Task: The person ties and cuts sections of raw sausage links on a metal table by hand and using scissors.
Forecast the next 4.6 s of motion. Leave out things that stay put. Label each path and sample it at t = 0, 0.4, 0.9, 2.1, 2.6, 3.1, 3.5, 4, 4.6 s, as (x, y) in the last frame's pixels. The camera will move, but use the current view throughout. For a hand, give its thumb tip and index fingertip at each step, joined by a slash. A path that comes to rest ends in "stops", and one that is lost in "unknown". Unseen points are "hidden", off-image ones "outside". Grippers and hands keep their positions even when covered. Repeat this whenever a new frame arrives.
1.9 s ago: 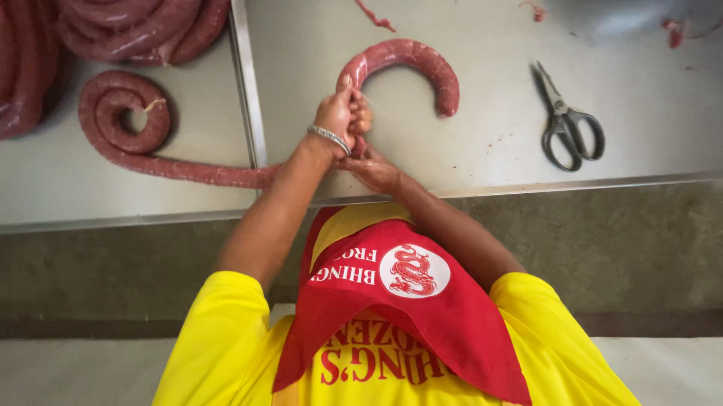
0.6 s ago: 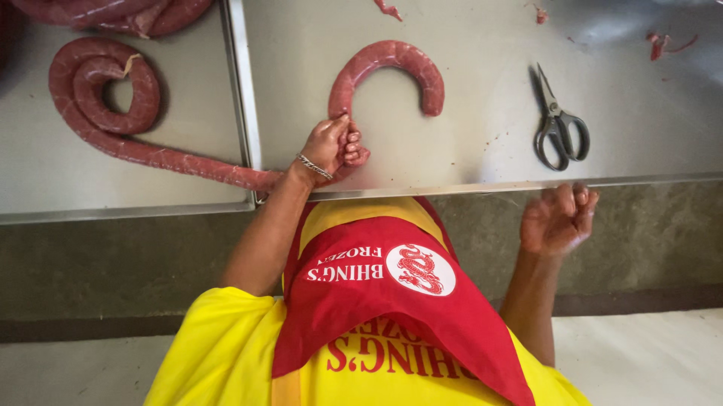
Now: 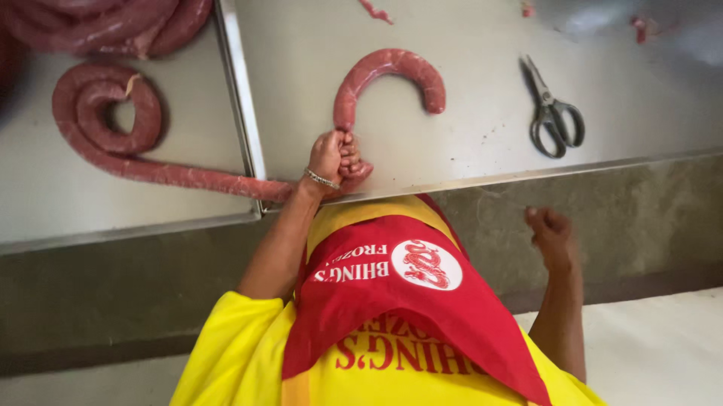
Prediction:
long raw sausage rope: (209, 179) (218, 177) (206, 180) (197, 175) (208, 182) (194, 181) (204, 179) (206, 177) (182, 187)
thin white string: (483, 198) (391, 147) (413, 155) hidden hidden (498, 201) (406, 152) (370, 129) (454, 177)
left hand: (344, 133)/(344, 145) (362, 144)/(366, 152) (352, 139)/(357, 147) (354, 141)/(365, 151) (369, 136)/(371, 139) (360, 150)/(360, 136) (364, 153)/(368, 145) (346, 136)/(359, 145) (343, 132)/(343, 132)
right hand: (526, 219)/(523, 222) (427, 73)/(448, 53) (479, 184)/(473, 179) (367, 121)/(362, 111) (487, 185)/(467, 157) (533, 229)/(528, 226) (481, 153)/(488, 119) (383, 118)/(362, 98) (525, 218)/(513, 208)

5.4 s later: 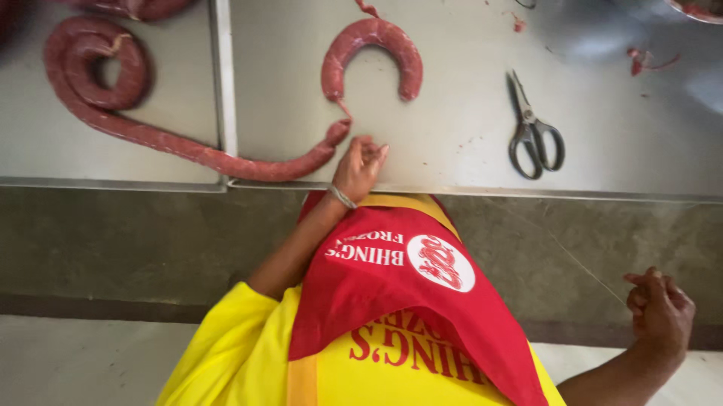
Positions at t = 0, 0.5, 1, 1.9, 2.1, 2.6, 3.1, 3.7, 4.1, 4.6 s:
long raw sausage rope: (203, 156) (249, 160) (251, 163) (191, 151) (187, 157) (177, 155) (162, 172) (162, 172) (162, 172) (178, 151)
black-handled scissors: (531, 126) (588, 124) (494, 163) (381, 154) (367, 148) (554, 125) (542, 139) stops
thin white string: (571, 257) (358, 109) (368, 117) (344, 134) hidden hidden hidden hidden (340, 158) hidden
left hand: (381, 150)/(364, 138) (355, 131)/(363, 136) (356, 141)/(363, 147) (344, 144)/(348, 150) (345, 145)/(349, 149) (332, 137)/(343, 132) (341, 146)/(353, 137) (345, 155)/(351, 152) (330, 158)/(339, 158) (354, 187)/(363, 175)
right hand: (651, 271)/(640, 280) (548, 162)/(571, 139) (476, 183)/(499, 157) (391, 173)/(408, 156) (388, 168)/(399, 152) (546, 145)/(561, 150) (385, 172)/(381, 171) (350, 175)/(336, 149) (359, 169)/(355, 165) (406, 115)/(418, 63)

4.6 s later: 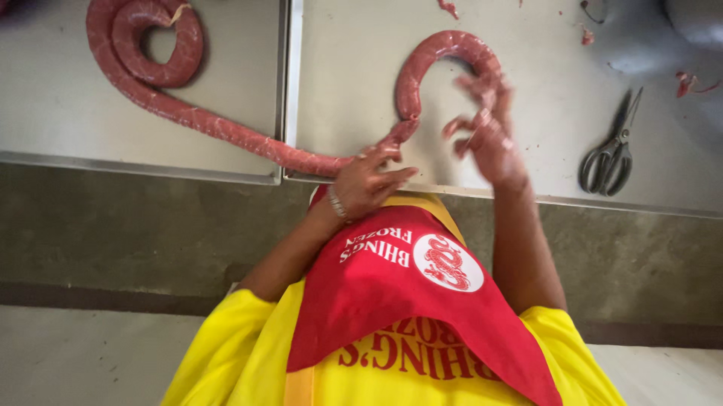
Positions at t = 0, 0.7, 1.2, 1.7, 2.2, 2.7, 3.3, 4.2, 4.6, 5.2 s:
long raw sausage rope: (254, 142) (283, 155) (251, 129) (270, 146) (330, 162) (274, 162) (317, 164) (310, 154) (305, 144) (299, 133)
left hand: (403, 186)/(413, 174) (366, 168)/(365, 154) (351, 153)/(331, 118) (351, 155)/(337, 146) (341, 173)/(310, 159) (349, 167)/(334, 155) (336, 180)/(309, 164) (410, 180)/(409, 138) (441, 176)/(439, 181) (368, 130)/(360, 107)
right hand: (484, 118)/(491, 62) (513, 85)/(573, 46) (621, 197)/(720, 196) (380, 140)/(374, 101) (410, 130)/(414, 102) (373, 177)/(377, 114) (349, 158)/(360, 145) (599, 184)/(606, 173) (580, 137)/(594, 115) (605, 172)/(633, 174)

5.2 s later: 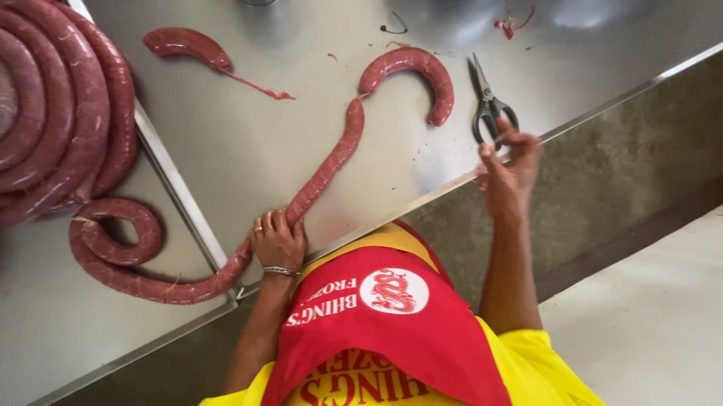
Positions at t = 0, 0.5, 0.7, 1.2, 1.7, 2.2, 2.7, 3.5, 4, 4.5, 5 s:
long raw sausage rope: (243, 255) (231, 280) (232, 284) (239, 281) (224, 273) (259, 250) (253, 233) (245, 234) (245, 249) stops
thin white string: hidden hidden hidden hidden hidden hidden hidden (252, 209) (268, 210) (309, 222) (352, 234)
left hand: (297, 218)/(281, 206) (244, 218)/(270, 222) (250, 214)/(271, 225) (250, 212)/(276, 220) (233, 194)/(258, 208) (206, 182)/(223, 196) (210, 182)/(231, 193) (218, 202)/(230, 202) (224, 203)/(250, 214) (231, 208)/(247, 216) (226, 205)/(243, 218)
right hand: (485, 148)/(507, 137) (411, 149)/(453, 126) (411, 115)/(437, 88) (304, 152)/(289, 123) (289, 239)/(285, 220) (248, 246)/(251, 244) (242, 225)/(252, 229) (261, 217)/(252, 195) (295, 189)/(294, 197) (318, 211)/(326, 199) (430, 242)/(434, 227)

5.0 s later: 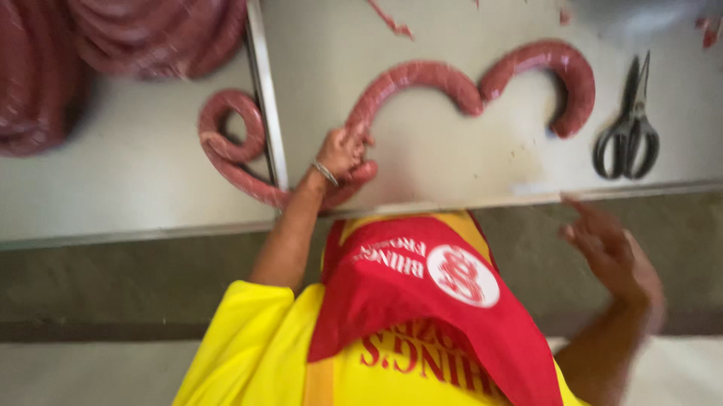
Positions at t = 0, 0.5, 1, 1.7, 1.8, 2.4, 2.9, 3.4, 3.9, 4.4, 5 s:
long raw sausage rope: (364, 173) (366, 171) (362, 172) (372, 171) (374, 172) (390, 190) (392, 189) (377, 186) (380, 186) (382, 187) (393, 196)
thin white string: (481, 199) (523, 229) (524, 245) (524, 265) (541, 257) (427, 156) (460, 156) (589, 214) (549, 231) (512, 245) (542, 226)
left hand: (360, 124)/(367, 143) (363, 121)/(365, 149) (355, 129)/(356, 142) (356, 133)/(345, 143) (357, 132)/(354, 141) (378, 150)/(378, 159) (392, 149)/(396, 156) (375, 138)/(375, 147) (376, 138)/(376, 146) (381, 139)/(384, 148) (393, 147)/(398, 162)
right hand: (565, 237)/(572, 225) (569, 233)/(568, 240) (539, 220)/(539, 228) (572, 294)/(572, 298) (580, 293)/(579, 298) (476, 56)/(493, 21) (529, 178)/(541, 140) (675, 238)/(672, 225) (455, 170)/(449, 161) (560, 273)/(556, 273) (562, 174)/(584, 153)

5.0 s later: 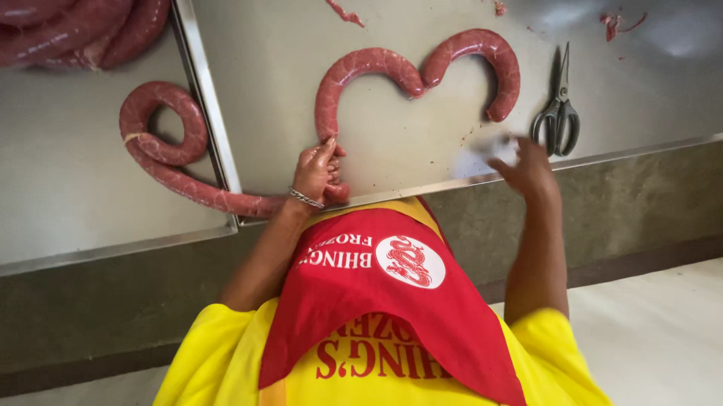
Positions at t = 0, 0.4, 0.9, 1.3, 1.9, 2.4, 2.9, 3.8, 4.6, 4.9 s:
long raw sausage rope: (337, 193) (341, 196) (337, 194) (337, 190) (343, 181) (336, 184) (360, 179) (367, 178) (361, 176) (349, 170)
thin white string: (479, 213) (499, 197) (526, 174) (505, 185) (482, 197) (464, 207) hidden hidden hidden hidden
left hand: (332, 142)/(339, 156) (330, 147)/(337, 161) (322, 148)/(329, 158) (321, 143)/(326, 151) (325, 144)/(335, 148) (328, 133)/(330, 144) (355, 148)/(362, 160) (347, 125)/(377, 143) (360, 138)/(367, 140) (362, 148)/(365, 139)
right hand: (495, 160)/(513, 139) (377, 112)/(377, 80) (522, 187)/(502, 160) (567, 222)/(580, 218) (493, 168)/(480, 162) (488, 232)/(485, 237) (500, 147)/(534, 118) (406, 173)/(357, 180) (533, 189)/(529, 182) (571, 169)/(578, 162)

